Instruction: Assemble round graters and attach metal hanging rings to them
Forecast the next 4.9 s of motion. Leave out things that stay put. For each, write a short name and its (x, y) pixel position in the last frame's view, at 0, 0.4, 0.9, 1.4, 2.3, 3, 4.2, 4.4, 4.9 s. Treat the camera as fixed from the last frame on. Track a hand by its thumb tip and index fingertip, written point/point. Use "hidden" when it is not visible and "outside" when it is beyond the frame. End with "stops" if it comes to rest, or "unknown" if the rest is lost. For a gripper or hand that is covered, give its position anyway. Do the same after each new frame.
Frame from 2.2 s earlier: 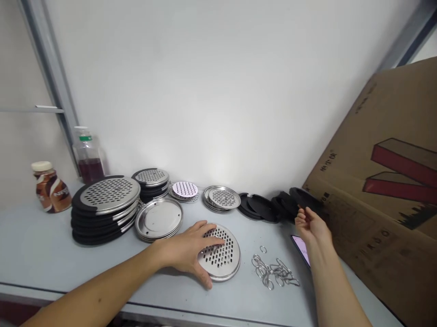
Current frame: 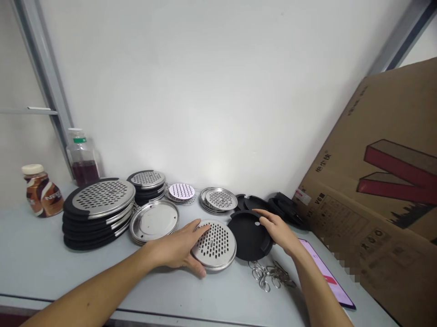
perforated steel grater disc: (214, 245) (216, 244) (217, 252) (217, 251) (223, 249) (220, 247) hidden hidden hidden
black round plastic grater base: (251, 235) (238, 242) (236, 251) (235, 250) (234, 249) (233, 247) (213, 254) (213, 257) (212, 259)
left hand: (202, 280)/(209, 225) (205, 283)/(214, 227) (206, 292)/(221, 240) (210, 285)/(222, 244) (220, 284)/(227, 243) (213, 289)/(225, 233) (204, 223)/(205, 215) (204, 226)/(206, 218) (204, 236)/(206, 221)
right hand: (260, 219)/(252, 210) (242, 226)/(238, 229) (237, 231)/(233, 229) (248, 278)/(231, 225) (247, 278)/(228, 224) (242, 275)/(229, 224) (227, 232)/(224, 233) (226, 234)/(225, 240) (226, 236)/(224, 230)

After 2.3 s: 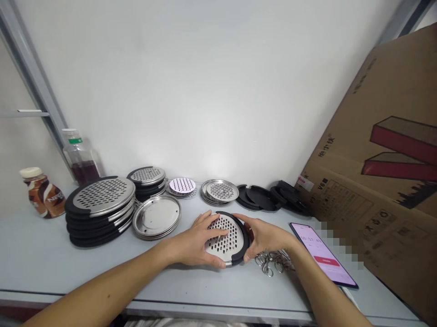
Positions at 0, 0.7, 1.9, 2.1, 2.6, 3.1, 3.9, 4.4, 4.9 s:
black round plastic grater base: (236, 238) (235, 236) (216, 243) (216, 247) (216, 249) stops
metal hanging ring: hidden hidden hidden hidden hidden hidden (259, 231) (253, 216) hidden
left hand: (222, 272)/(229, 232) (216, 277)/(227, 223) (205, 214)/(206, 206) (205, 218)/(207, 210) (206, 227)/(208, 213) (208, 222)/(212, 215) (256, 252)/(259, 250) (264, 257)/(271, 258) (267, 275)/(271, 263)
right hand: (249, 265)/(230, 215) (245, 262)/(230, 214) (228, 222)/(225, 223) (228, 224)/(227, 230) (228, 226)/(226, 220) (244, 212)/(242, 212) (263, 236)/(254, 227) (260, 222)/(254, 216) (259, 222)/(253, 216)

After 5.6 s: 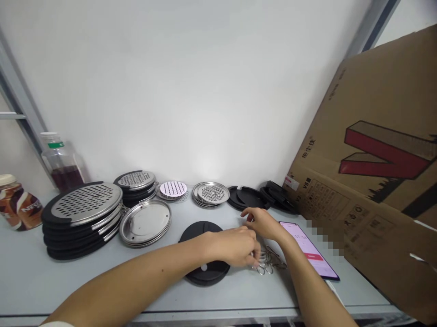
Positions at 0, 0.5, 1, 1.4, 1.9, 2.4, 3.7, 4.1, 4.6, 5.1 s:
metal hanging ring: hidden (206, 208) (207, 219) (202, 218) (203, 219) (205, 217) (203, 219) (204, 222) (207, 219) (206, 218)
metal hanging hook clip: (259, 267) (202, 210) (204, 219) (223, 209) (212, 221) stops
left hand: (259, 265)/(257, 261) (205, 215)/(205, 213) (207, 221)/(208, 216) (203, 219)/(205, 216) (204, 220)/(207, 219) (203, 217)/(207, 215) (209, 224)/(212, 218) (207, 225)/(215, 218) (208, 222)/(210, 216) (206, 222)/(211, 214)
right hand: (246, 222)/(242, 217) (208, 208)/(207, 211) (209, 218)/(207, 218) (223, 205)/(224, 207) (211, 217)/(211, 216) (210, 221)/(210, 215) (209, 224)/(207, 225) (209, 221)/(208, 225) (210, 218)/(207, 215) (210, 217)/(210, 215)

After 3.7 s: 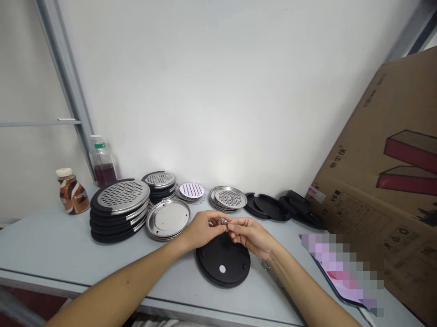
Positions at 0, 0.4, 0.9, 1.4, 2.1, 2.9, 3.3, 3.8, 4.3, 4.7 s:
right hand: (230, 227)/(226, 227) (230, 224)/(227, 228) (230, 221)/(226, 218) (230, 220)/(229, 218) (230, 224)/(227, 221) (228, 224)/(230, 235) (228, 223)/(229, 234) (228, 223)/(228, 232) (228, 223)/(230, 231) (231, 220)/(231, 226)

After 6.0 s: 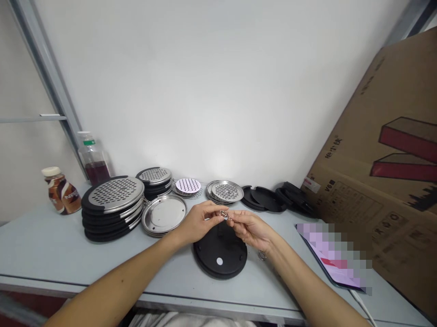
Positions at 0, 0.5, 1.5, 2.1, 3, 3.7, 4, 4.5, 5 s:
left hand: (223, 218)/(229, 210) (224, 219)/(230, 212) (218, 214)/(225, 213) (218, 213)/(226, 210) (222, 214)/(228, 211) (216, 209)/(222, 209) (217, 207)/(222, 205) (220, 209)/(223, 209) (223, 214)/(227, 212)
right hand: (229, 215)/(230, 219) (228, 217)/(227, 216) (222, 222)/(220, 222) (226, 222)/(218, 219) (226, 223)/(221, 221) (231, 223)/(223, 216) (231, 215)/(225, 213) (225, 214)/(222, 216) (227, 210)/(221, 217)

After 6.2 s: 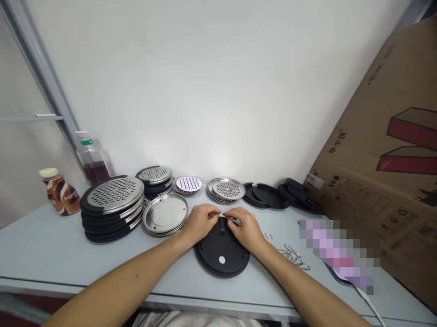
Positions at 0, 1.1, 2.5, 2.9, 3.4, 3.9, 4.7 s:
black round plastic grater base: (223, 246) (222, 247) (223, 246) (222, 245) (225, 247) (232, 239) (204, 194)
metal hanging ring: (222, 215) (221, 216) (225, 216) (226, 215) (231, 214) (240, 209) hidden
metal hanging hook clip: (235, 220) (234, 222) (234, 218) (233, 216) (236, 208) (242, 202) hidden
left hand: (217, 215)/(223, 214) (216, 217)/(221, 218) (218, 216)/(230, 214) (218, 215)/(229, 214) (229, 229)/(231, 213) (238, 291)/(247, 228) (208, 185)/(209, 182)
right hand: (230, 218)/(222, 216) (230, 221)/(223, 221) (234, 220)/(228, 214) (233, 219)/(229, 212) (237, 209)/(233, 203) (241, 199)/(240, 198) (241, 207)/(239, 204)

